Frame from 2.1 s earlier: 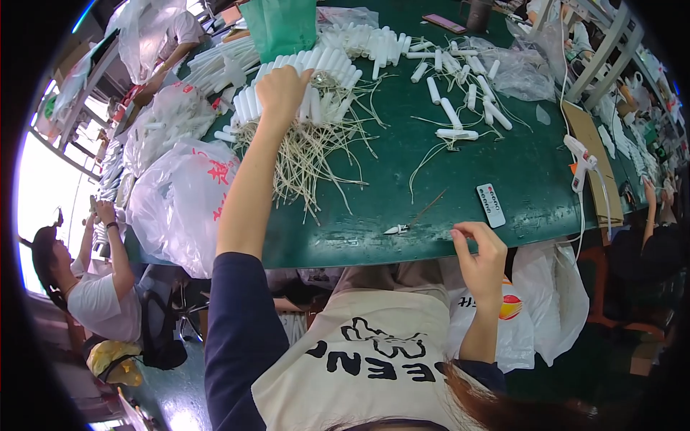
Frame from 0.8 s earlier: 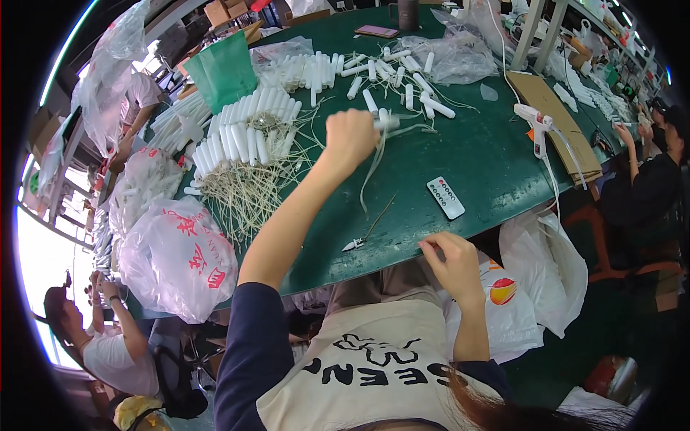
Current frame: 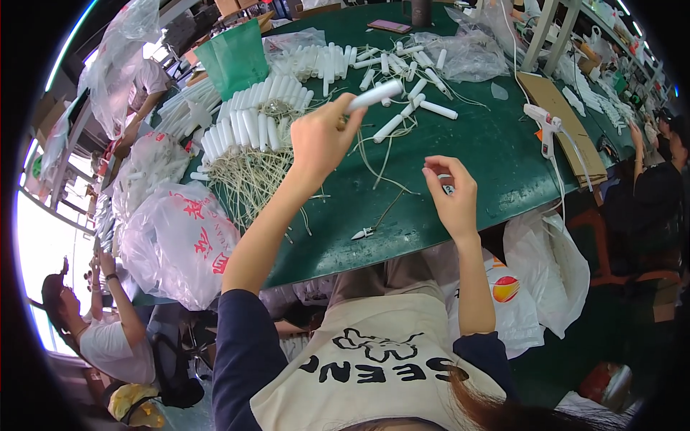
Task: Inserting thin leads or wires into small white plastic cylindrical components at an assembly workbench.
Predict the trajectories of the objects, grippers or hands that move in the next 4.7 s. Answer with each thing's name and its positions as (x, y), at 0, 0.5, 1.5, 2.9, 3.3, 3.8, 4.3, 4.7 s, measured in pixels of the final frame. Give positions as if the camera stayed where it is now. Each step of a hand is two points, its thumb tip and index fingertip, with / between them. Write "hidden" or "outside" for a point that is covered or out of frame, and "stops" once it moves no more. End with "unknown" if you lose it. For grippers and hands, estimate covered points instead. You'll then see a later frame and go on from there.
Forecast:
white plastic tube with string: (375, 95) (448, 171) (414, 245) (420, 232) (427, 231) (426, 236) (421, 239) (410, 253)
thin stick with white flame-shaped bulb: (376, 222) (376, 222) hidden hidden (398, 207) (407, 239) (402, 241) (392, 258)
yellow batteries: (341, 123) (373, 171) hidden hidden hidden hidden hidden hidden
left hand: (361, 111)/(351, 101) (408, 181)/(413, 151) (409, 223)/(421, 188) (383, 205)/(378, 202) (406, 199)/(401, 208) (418, 228)/(426, 231) (407, 236)/(421, 241) (403, 254)/(415, 258)
right hand: (428, 172)/(429, 161) (470, 181)/(461, 152) (399, 250)/(402, 231) (412, 238)/(415, 222) (422, 235)/(423, 220) (419, 245)/(423, 229) (423, 235)/(425, 222) (448, 187)/(467, 180)

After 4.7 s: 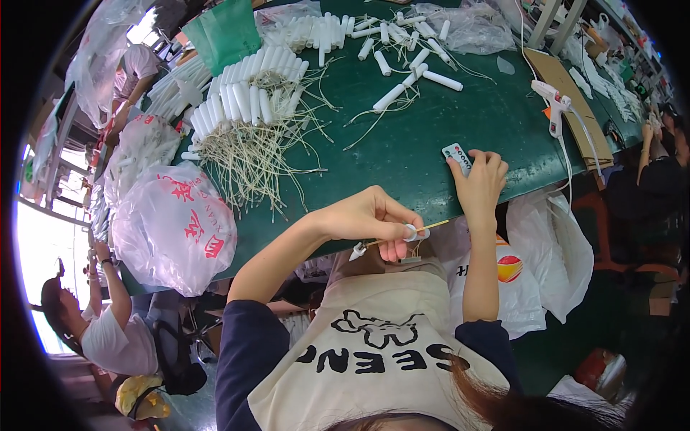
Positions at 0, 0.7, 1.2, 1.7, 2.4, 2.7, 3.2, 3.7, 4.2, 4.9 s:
white plastic tube with string: (416, 233) (417, 233) (417, 236) (419, 241) (420, 244) (416, 243) (414, 237) (412, 239) (424, 231) (464, 210)
small remote control: (458, 161) (461, 185) (457, 200) (461, 199) (461, 187) (464, 209) (474, 236) (476, 144) (479, 152) (479, 152)
thin stick with white flame-shaped bulb: (395, 237) (395, 238) (398, 241) (401, 246) (403, 250) (398, 248) (395, 244) (395, 243) (406, 233) (411, 190)
left hand: (407, 233)/(420, 236) (409, 234)/(420, 239) (411, 237)/(423, 240) (412, 243)/(423, 244) (412, 249)/(424, 249) (407, 247)/(420, 248) (405, 242)/(418, 242) (404, 242)/(417, 242) (419, 227)/(430, 230) (445, 154)/(440, 160)
right hand: (454, 161)/(474, 154) (456, 181)/(454, 178) (455, 190)/(453, 202) (460, 189)/(457, 200) (461, 180)/(460, 191) (461, 199)/(463, 213) (472, 227)/(478, 240) (476, 136)/(484, 138) (422, 246)/(420, 226) (467, 215)/(469, 200)

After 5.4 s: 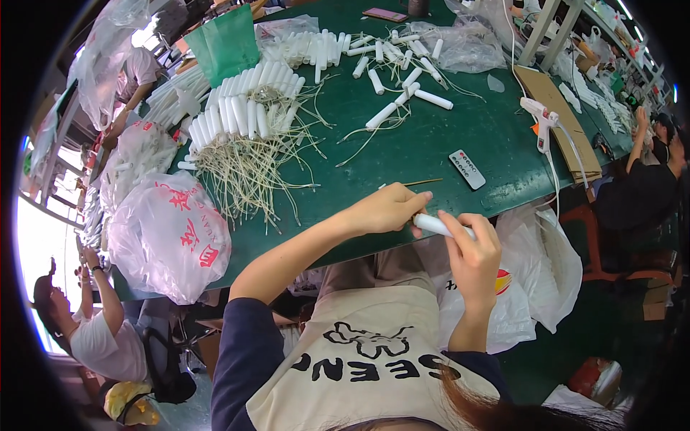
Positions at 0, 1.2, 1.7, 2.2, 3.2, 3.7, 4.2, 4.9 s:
white plastic tube with string: (442, 227) (248, 119) (245, 74) hidden hidden hidden hidden hidden
white plastic tube with string: (381, 115) (381, 115) (381, 115) (381, 115) (372, 99) (417, 230) (449, 249) (410, 224)
yellow batteries: hidden hidden hidden hidden hidden hidden (379, 205) (380, 189)
left hand: (432, 194)/(424, 227) (249, 90)/(251, 113) (259, 61)/(241, 78) (260, 65)/(243, 69) (370, 106)/(355, 107) (385, 221)/(387, 206) (407, 219)/(426, 188) (397, 184)/(398, 166)
right hand: (451, 235)/(444, 214) (412, 231)/(417, 209) (410, 222)/(411, 217) (409, 219)/(410, 219) (406, 218)/(410, 221) (495, 202)/(472, 199) (462, 265)/(444, 252) (420, 240)/(408, 224)

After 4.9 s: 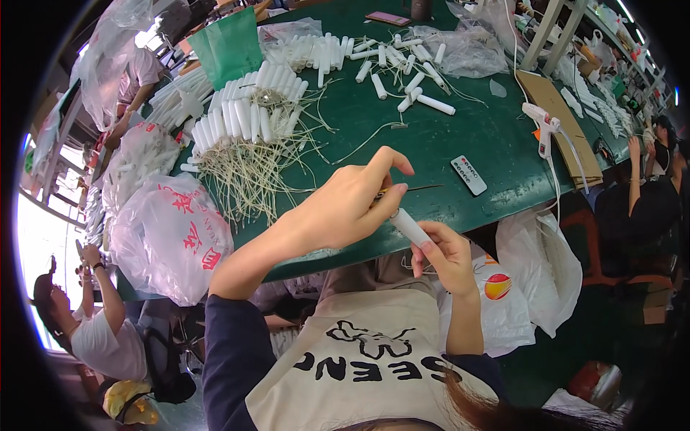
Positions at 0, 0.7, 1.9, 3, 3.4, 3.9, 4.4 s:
white plastic tube with string: (412, 230) (411, 240) (412, 233) (440, 217) (432, 225) (413, 239) (399, 257)
thin stick with white flame-shaped bulb: (412, 189) (412, 189) hidden (411, 207) (406, 222) (393, 236) (378, 257)
left hand: (399, 190)/(400, 172) (411, 215)/(411, 182) (410, 206)/(425, 189) (420, 199)/(420, 203) (422, 212)/(423, 211) (403, 232)/(414, 239) (388, 256)/(401, 261)
right hand: (421, 245)/(410, 229) (411, 244)/(401, 228) (417, 242)/(411, 225) (446, 226)/(437, 212) (437, 234)/(428, 219) (444, 206)/(442, 192) (455, 175)/(473, 165)

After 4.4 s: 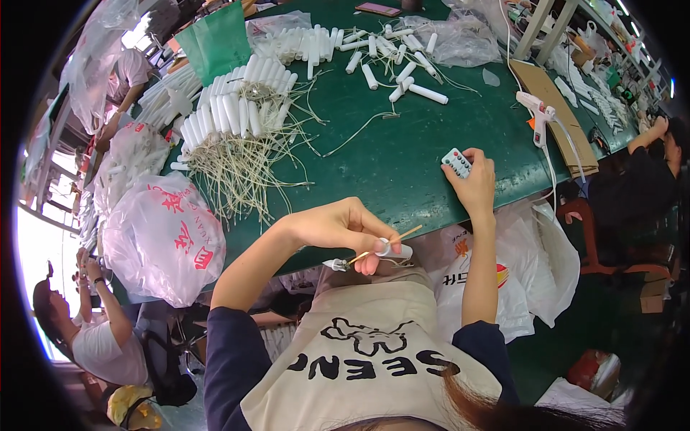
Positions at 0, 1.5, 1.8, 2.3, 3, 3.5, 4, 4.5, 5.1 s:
white plastic tube with string: (395, 250) (369, 300) (388, 262) (435, 214) (422, 221) (399, 213) (222, 95) (230, 62) hidden
small remote control: (457, 164) (438, 164) (439, 166) (444, 172) stops
thin stick with white flame-shaped bulb: (373, 251) (361, 301) (364, 265) (365, 229) (366, 184) stops
yellow batteries: hidden hidden hidden hidden (387, 206) (361, 199) (200, 85) hidden hidden
left hand: (383, 249)/(396, 255) (368, 306)/(381, 308) (377, 266)/(388, 269) (388, 183)/(387, 182) (396, 184)/(394, 217) (376, 193)/(392, 195) (217, 68)/(213, 96) (242, 57)/(222, 73) (237, 75)/(226, 80)
right hand: (449, 165)/(467, 155) (437, 151)/(445, 154) (433, 164)/(439, 153) (432, 225)/(433, 208) (425, 232)/(431, 215) (398, 225)/(410, 206) (389, 219)/(392, 203) (383, 223)/(383, 214) (376, 224)/(381, 220)

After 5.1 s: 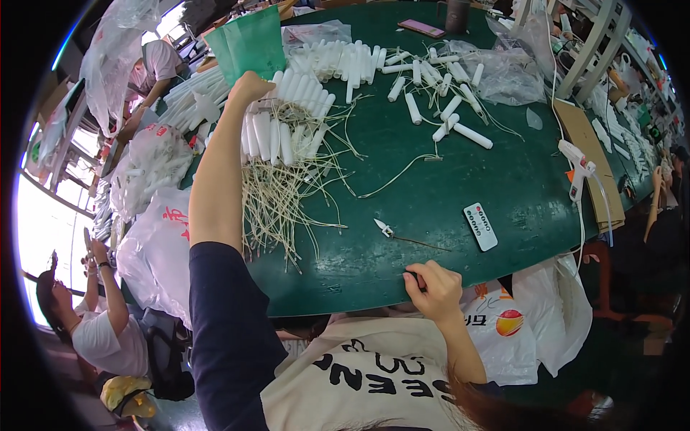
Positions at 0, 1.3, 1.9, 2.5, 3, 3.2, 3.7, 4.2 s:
white plastic tube with string: (413, 108) (408, 108) (393, 44) (453, 346) (471, 334) (448, 319) (443, 322) (438, 310)
yellow batteries: hidden hidden (269, 73) (417, 326) (430, 308) (441, 315) (435, 310) (429, 305)
left hand: (271, 87)/(258, 91) (404, 115)/(387, 115) (339, 64)/(315, 43) (428, 336)/(437, 316) (445, 289)/(462, 246) (433, 300)/(469, 255) (438, 300)/(464, 278) (443, 276)/(477, 255)
right hand: (406, 274)/(411, 271) (408, 271)/(413, 275) (435, 276)/(436, 275) (454, 342)/(475, 319) (456, 345)/(455, 333) (434, 328)/(436, 314) (425, 316)/(432, 303) (424, 314)/(430, 300)

